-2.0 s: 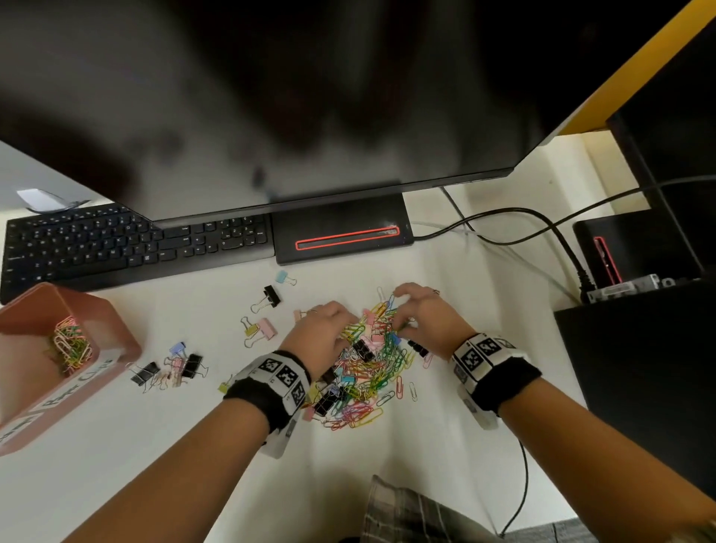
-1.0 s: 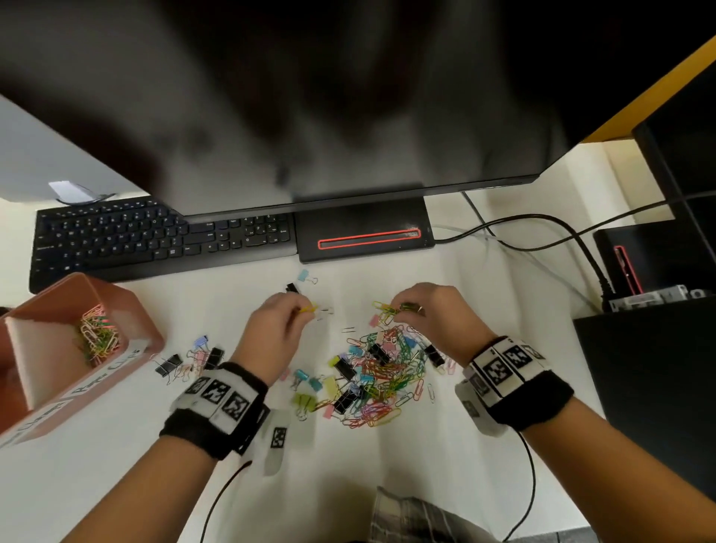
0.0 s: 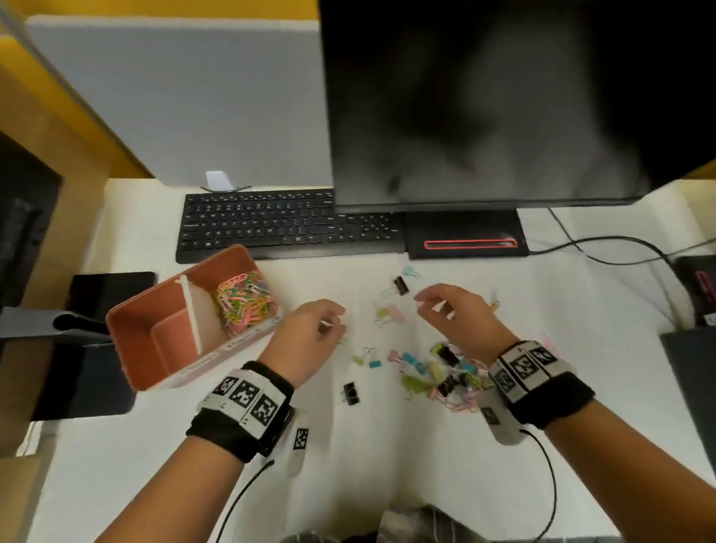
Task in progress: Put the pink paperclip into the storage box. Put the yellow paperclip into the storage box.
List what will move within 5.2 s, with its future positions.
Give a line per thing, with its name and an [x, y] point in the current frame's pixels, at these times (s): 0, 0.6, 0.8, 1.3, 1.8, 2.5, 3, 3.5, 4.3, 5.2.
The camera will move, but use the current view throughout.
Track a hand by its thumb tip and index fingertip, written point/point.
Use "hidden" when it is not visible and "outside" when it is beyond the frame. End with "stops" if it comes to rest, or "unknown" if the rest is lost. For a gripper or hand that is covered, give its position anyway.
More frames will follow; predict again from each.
pink paperclips: hidden hidden hidden hidden hidden [480, 339] [453, 319] [249, 287] hidden hidden
pale pink paperclip: hidden hidden hidden hidden hidden hidden [517, 307] [278, 261] hidden hidden
black binder clip: hidden hidden [493, 323] [530, 310] [522, 311] [541, 299] stops
black binder clip: hidden [442, 352] [426, 345] [401, 333] stops
left hand: [344, 324]/[349, 311] [462, 358]/[455, 348] [444, 349]/[442, 341] [481, 349]/[484, 332] [469, 346]/[468, 343] [476, 338]/[476, 337] [459, 327]/[460, 315] [264, 298]/[265, 299] [426, 330]/[428, 313] [450, 333]/[453, 337]
right hand: [424, 312]/[417, 303] [482, 359]/[479, 349] [502, 334]/[501, 333] [530, 329]/[523, 300] [538, 319]/[534, 294] [518, 330]/[516, 330] [525, 310]/[521, 305] [298, 271]/[292, 265] [489, 300]/[476, 289] [486, 315]/[485, 311]

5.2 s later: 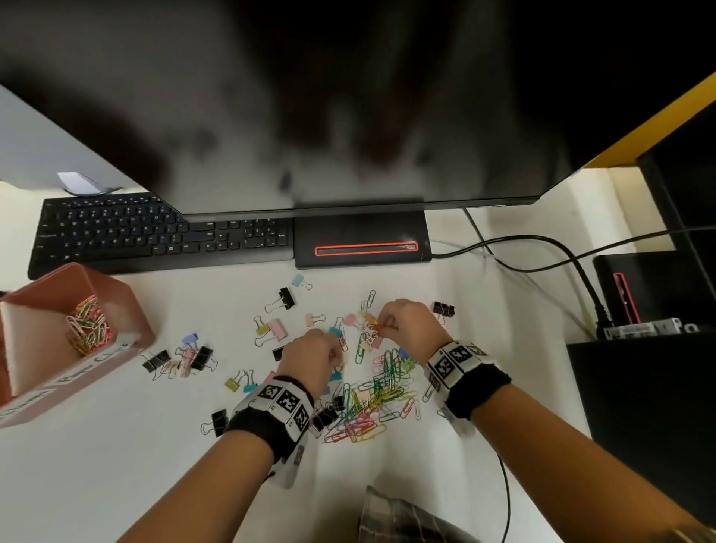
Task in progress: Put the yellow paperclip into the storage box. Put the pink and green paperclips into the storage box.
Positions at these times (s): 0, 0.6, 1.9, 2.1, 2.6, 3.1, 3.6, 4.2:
yellow and orange paperclips: [375, 326] [379, 300] [392, 310] [394, 304] [244, 309] [49, 319] hidden hidden
green paperclip: hidden hidden [371, 338] [371, 341] [176, 330] [52, 317] hidden hidden
left hand: [335, 352]/[340, 355] [349, 350]/[342, 351] [363, 340]/[361, 343] [350, 337]/[357, 342] [167, 349]/[154, 347] [42, 336]/[57, 312] [306, 402]/[317, 385] [371, 423]/[362, 383]
right hand: [379, 330]/[380, 325] [382, 305]/[384, 301] [405, 323]/[403, 319] [404, 316]/[405, 312] [256, 322]/[254, 317] [44, 334]/[58, 313] [376, 403]/[377, 394] [386, 421]/[375, 370]

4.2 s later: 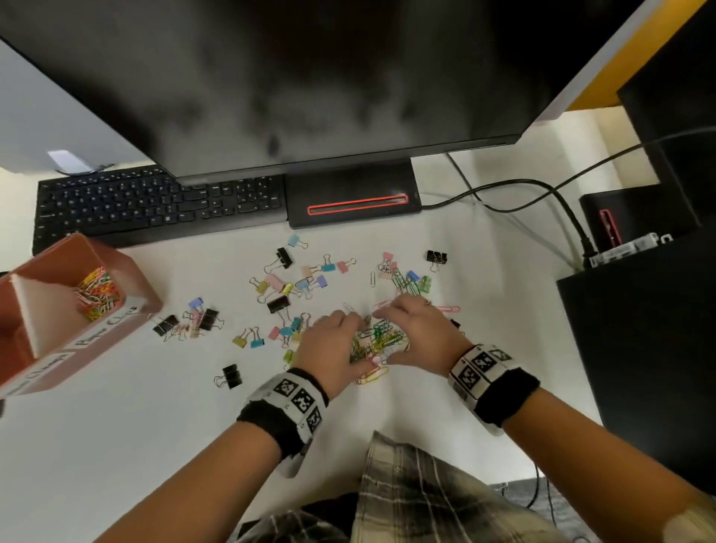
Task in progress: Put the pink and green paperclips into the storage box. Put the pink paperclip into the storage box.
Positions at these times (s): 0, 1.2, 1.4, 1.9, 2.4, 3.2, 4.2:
bunch of pink paperclips: hidden [315, 315] [227, 307] hidden hidden hidden hidden
bunch of green paperclips: hidden [379, 300] [299, 287] [37, 293] hidden hidden hidden
left hand: [373, 363]/[362, 329] [322, 318]/[320, 318] [232, 315]/[233, 318] [0, 276]/[32, 295] [236, 325]/[245, 318] [342, 320]/[340, 308] [343, 317]/[338, 315]
right hand: [387, 361]/[374, 316] [377, 305]/[375, 298] [297, 294]/[296, 286] [49, 263]/[45, 253] [317, 297]/[308, 293] [365, 321]/[367, 312] [373, 319]/[373, 317]

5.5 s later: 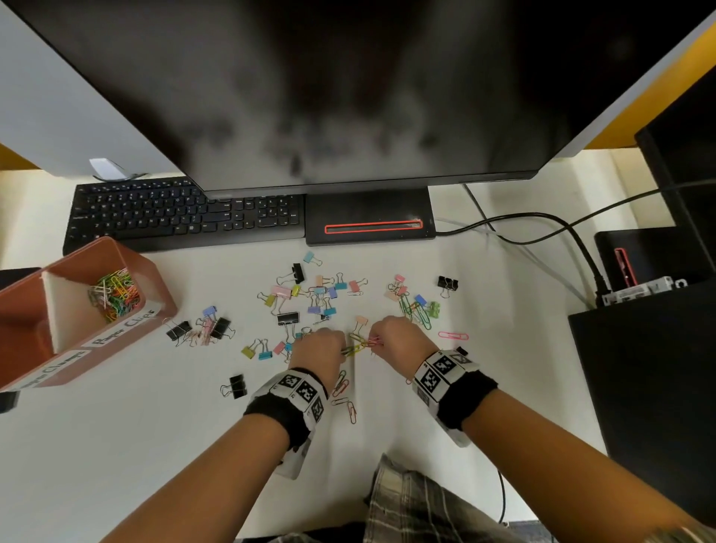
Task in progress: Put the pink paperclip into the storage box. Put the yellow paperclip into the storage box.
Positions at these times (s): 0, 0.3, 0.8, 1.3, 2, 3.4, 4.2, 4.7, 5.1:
pink paperclip: [374, 341] [372, 333] [66, 276] hidden hidden hidden hidden hidden hidden
green and yellow paperclips: [350, 349] [313, 323] [66, 288] hidden hidden hidden hidden hidden hidden
left hand: [340, 348]/[340, 348] [308, 331]/[307, 333] [72, 300]/[66, 297] [200, 327]/[207, 323] [310, 343]/[302, 335] [315, 347]/[325, 349] [322, 350]/[332, 337] [312, 346]/[324, 343] [347, 387]/[350, 354]
right hand: [377, 338]/[375, 341] [365, 332]/[368, 338] [60, 279]/[71, 278] [280, 306]/[277, 296] [365, 295]/[366, 300] [375, 334]/[364, 329] [380, 345]/[367, 334] [379, 340]/[376, 343] [379, 362]/[369, 332]

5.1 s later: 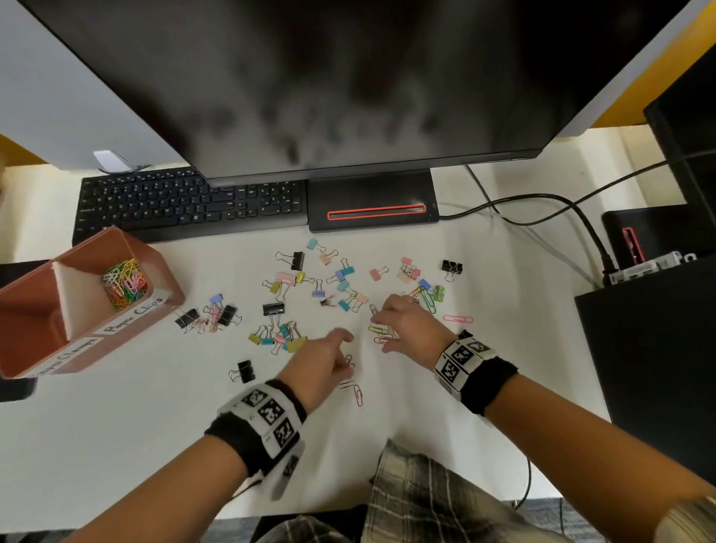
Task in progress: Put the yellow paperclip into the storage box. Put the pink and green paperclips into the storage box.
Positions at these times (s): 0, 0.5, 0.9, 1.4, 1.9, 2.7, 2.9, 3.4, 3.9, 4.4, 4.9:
yellow paperclips: [380, 331] [377, 335] [374, 334] [298, 321] [83, 268] hidden hidden hidden hidden hidden hidden
small bunch of mixed paperclips: [348, 363] [353, 361] [356, 357] [234, 322] [83, 278] hidden hidden hidden hidden hidden hidden
left hand: [352, 370]/[354, 338] [345, 361]/[345, 360] [331, 369]/[343, 350] [230, 322]/[233, 324] [75, 279]/[80, 265] [309, 382]/[320, 362] [300, 375]/[301, 362] [309, 360]/[300, 358] [302, 354]/[302, 354] [300, 351]/[302, 350] [276, 354]/[281, 352]
right hand: [384, 346]/[373, 317] [381, 332]/[377, 328] [382, 336]/[379, 329] [305, 316]/[301, 314] [89, 277]/[86, 256] [359, 400]/[357, 390] [369, 390]/[366, 379] [336, 367]/[342, 361] [356, 358]/[347, 351] [326, 340]/[328, 328] [343, 364]/[337, 355]

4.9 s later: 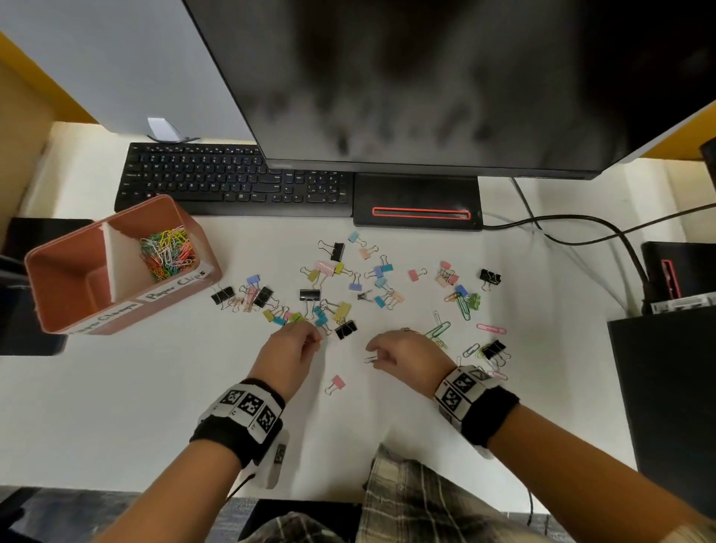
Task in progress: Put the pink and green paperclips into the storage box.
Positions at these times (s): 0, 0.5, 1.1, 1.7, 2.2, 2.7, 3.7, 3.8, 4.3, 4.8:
large green paperclip: [437, 330] [437, 330] [437, 330] [437, 330] [437, 330] [442, 328] [440, 332] [438, 329] [429, 331] [248, 276]
large pink paperclip: [491, 328] [491, 328] [491, 328] [491, 328] [491, 328] [491, 328] [468, 334] [472, 331] [454, 341] [313, 288]
black binder clip: [493, 349] [493, 349] [493, 349] [488, 349] [504, 319] [513, 309] stops
left hand: [313, 341]/[317, 340] [247, 327]/[252, 326] [126, 233]/[131, 219] [392, 332]/[402, 307] [414, 328]/[415, 323] [441, 344]/[437, 345] [418, 327]/[430, 326] [414, 327]/[426, 326] [416, 324]/[421, 325] [241, 286]/[232, 284]
right hand: [376, 360]/[370, 350] [364, 357]/[366, 355] [136, 240]/[145, 226] [478, 380]/[486, 355] [491, 365]/[492, 330] [484, 356]/[476, 348] [470, 331]/[470, 334] [471, 330]/[474, 334] [454, 340]/[457, 343] [324, 296]/[314, 292]

